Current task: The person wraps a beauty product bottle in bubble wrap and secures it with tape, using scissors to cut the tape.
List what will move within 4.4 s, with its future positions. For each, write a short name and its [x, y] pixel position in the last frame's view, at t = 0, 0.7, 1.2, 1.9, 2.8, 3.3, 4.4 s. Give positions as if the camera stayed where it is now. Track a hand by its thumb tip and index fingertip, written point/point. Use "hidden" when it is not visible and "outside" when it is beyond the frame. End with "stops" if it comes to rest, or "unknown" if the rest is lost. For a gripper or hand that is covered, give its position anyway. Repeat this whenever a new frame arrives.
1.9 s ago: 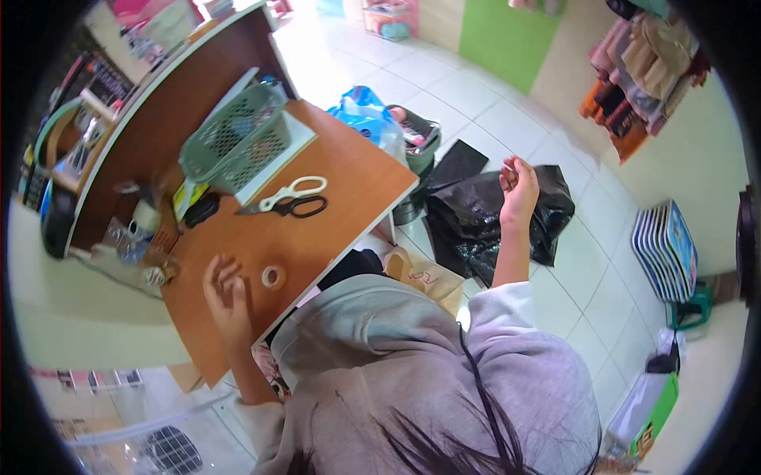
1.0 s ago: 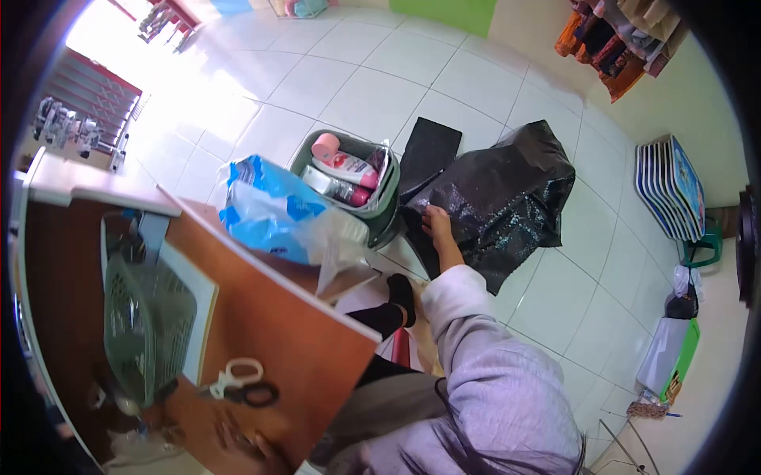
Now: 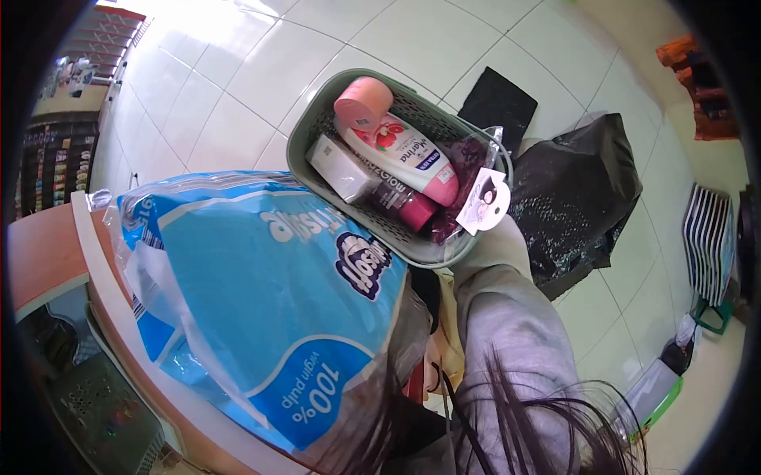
black bubble wrap sheet: [497, 109] [496, 126] [588, 198] outside outside [338, 450] [400, 425]
right hand: [457, 179]/[462, 168] [474, 174]/[481, 165] [650, 300]/[643, 282] outside unknown

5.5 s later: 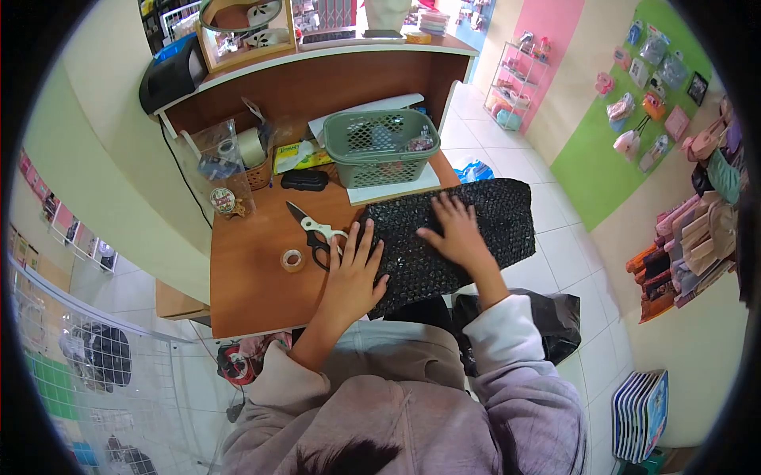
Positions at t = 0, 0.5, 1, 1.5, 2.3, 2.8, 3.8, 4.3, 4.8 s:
black bubble wrap sheet: [442, 241] [425, 247] [417, 254] [434, 253] [444, 251] [454, 245] [445, 241] stops
small colorful product bottle: [419, 142] [416, 143] [403, 139] [398, 244] [397, 249] [405, 246] [414, 246] [406, 249] hidden
left hand: [385, 278]/[380, 244] [386, 273]/[368, 238] [372, 267]/[356, 238] [370, 265]/[359, 235] [364, 269]/[351, 268] [371, 260]/[362, 266] [395, 272]/[403, 252] [376, 271]/[398, 258] [388, 274]/[410, 258]
right hand: [419, 233]/[436, 199] [407, 141]/[418, 128] [402, 135]/[414, 114] [393, 264]/[400, 237] [390, 266]/[413, 240] [401, 263]/[417, 238] [406, 267]/[419, 243] [408, 274]/[408, 252] [416, 269]/[422, 253]

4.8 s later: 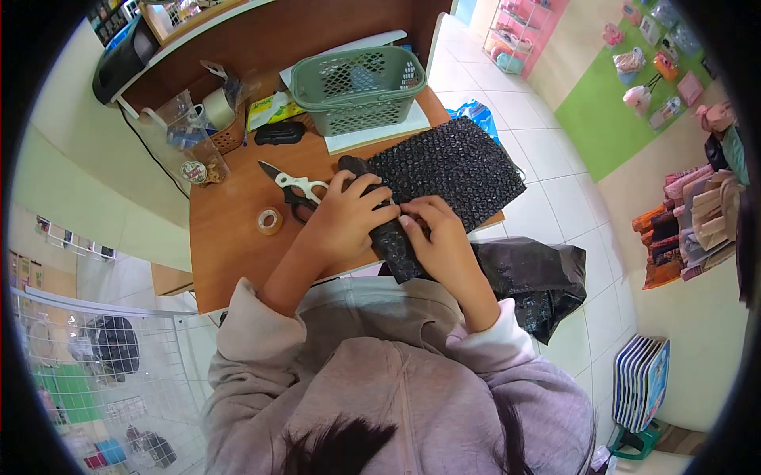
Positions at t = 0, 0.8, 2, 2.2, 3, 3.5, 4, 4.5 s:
black bubble wrap sheet: [428, 190] [408, 197] [372, 156] [387, 192] [359, 182] [340, 176] [360, 184] [395, 190]
left hand: [368, 230]/[392, 211] [360, 248]/[375, 225] [367, 264]/[369, 223] [368, 271]/[358, 224] [338, 206]/[323, 170] [344, 250]/[331, 216] [355, 236]/[350, 220] [358, 240]/[364, 221]
right hand: [399, 224]/[405, 204] [426, 203]/[449, 173] [385, 266]/[382, 228] [401, 273]/[395, 230] [399, 256]/[380, 230] [396, 244]/[381, 216] [401, 255]/[379, 229] [414, 225]/[414, 215]

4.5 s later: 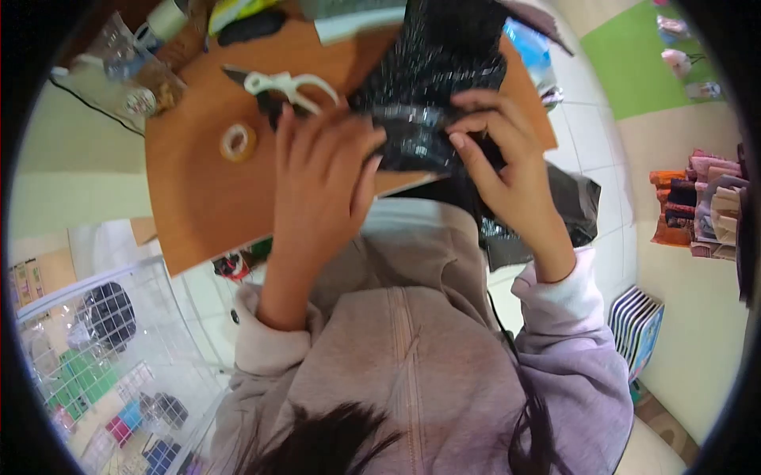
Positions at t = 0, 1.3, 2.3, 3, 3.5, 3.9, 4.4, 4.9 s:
black bubble wrap sheet: [428, 89] [457, 81] [483, 81] [449, 72] [448, 68] [447, 63] [424, 71] [412, 72]
left hand: [368, 162]/[378, 134] [376, 207]/[394, 193] [369, 176]/[389, 151] [378, 113]/[351, 82] [373, 110]/[354, 84] [371, 100]/[361, 65] [377, 119]/[400, 87] [356, 64]/[349, 6]
right hand: [456, 144]/[457, 129] [433, 148]/[414, 89] [440, 218]/[443, 130] [455, 101]/[459, 88] [408, 159]/[401, 113] [406, 160]/[400, 100] [412, 177]/[402, 130] [415, 203]/[406, 150]

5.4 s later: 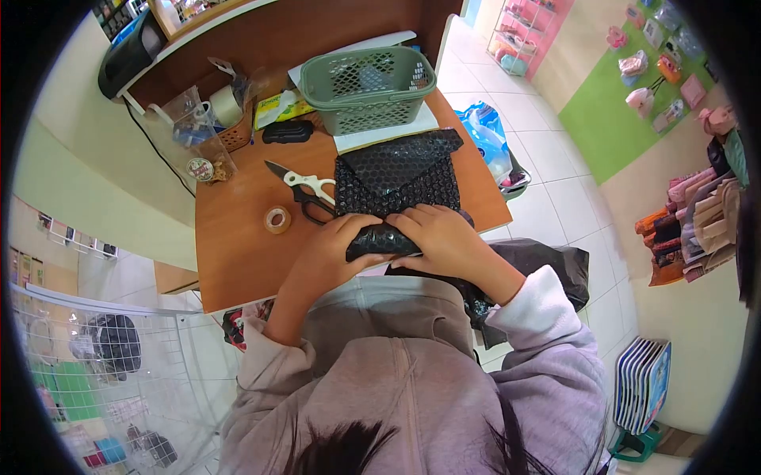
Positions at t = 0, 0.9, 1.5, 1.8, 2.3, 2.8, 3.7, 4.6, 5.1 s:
black bubble wrap sheet: [396, 190] [391, 190] [391, 189] [395, 189] [398, 180] [410, 203] [412, 225] [400, 188] [402, 188]
black and white scissors: [302, 186] [302, 186] [302, 186] [302, 186] [302, 186] [302, 186] [319, 181] [492, 266] [491, 279]
left hand: [379, 263]/[378, 220] [373, 225]/[344, 196] [334, 201]/[332, 186] [368, 194]/[379, 186] [372, 206]/[385, 173] [402, 252]/[402, 214] [401, 259]/[406, 222] [379, 265]/[406, 226] [379, 262]/[400, 229]
right hand: [400, 261]/[393, 222] [416, 218]/[428, 206] [409, 241]/[401, 200] [413, 242]/[404, 208] [418, 253]/[407, 220] [351, 207]/[353, 203] [336, 189]/[343, 175] [492, 303]/[482, 273] [495, 293]/[490, 285]

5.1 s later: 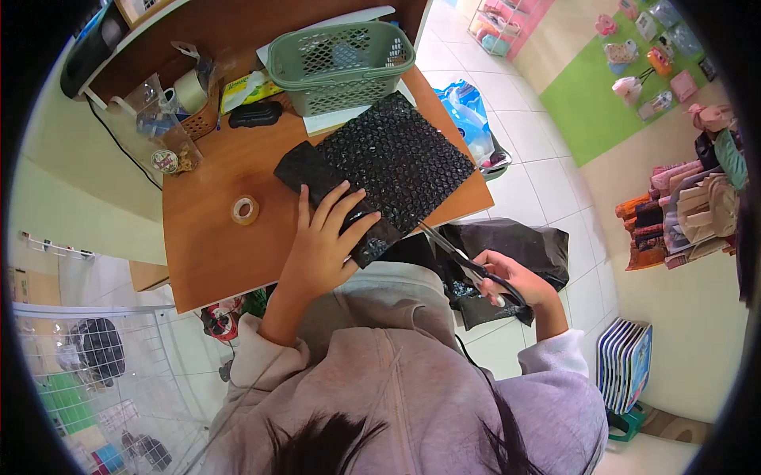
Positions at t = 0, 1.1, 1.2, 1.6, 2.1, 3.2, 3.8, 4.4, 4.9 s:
black and white scissors: [473, 270] [444, 262] [444, 262] [432, 254] [422, 246] [410, 240] [412, 236] [401, 238] [391, 225]
left hand: [354, 252]/[375, 216] [392, 242]/[398, 235] [391, 242]/[397, 236] [391, 243]/[397, 237] [391, 245]/[395, 239] [385, 251]/[391, 243] [395, 267]/[388, 244] [379, 240]/[372, 213] [378, 238]/[369, 221]
right hand: [478, 283]/[471, 274] [448, 283]/[449, 275] [447, 284]/[449, 275] [431, 275]/[438, 266] [419, 264]/[432, 257] [401, 249]/[429, 244] [416, 247]/[442, 245] [388, 244]/[425, 241] [380, 231]/[416, 229]

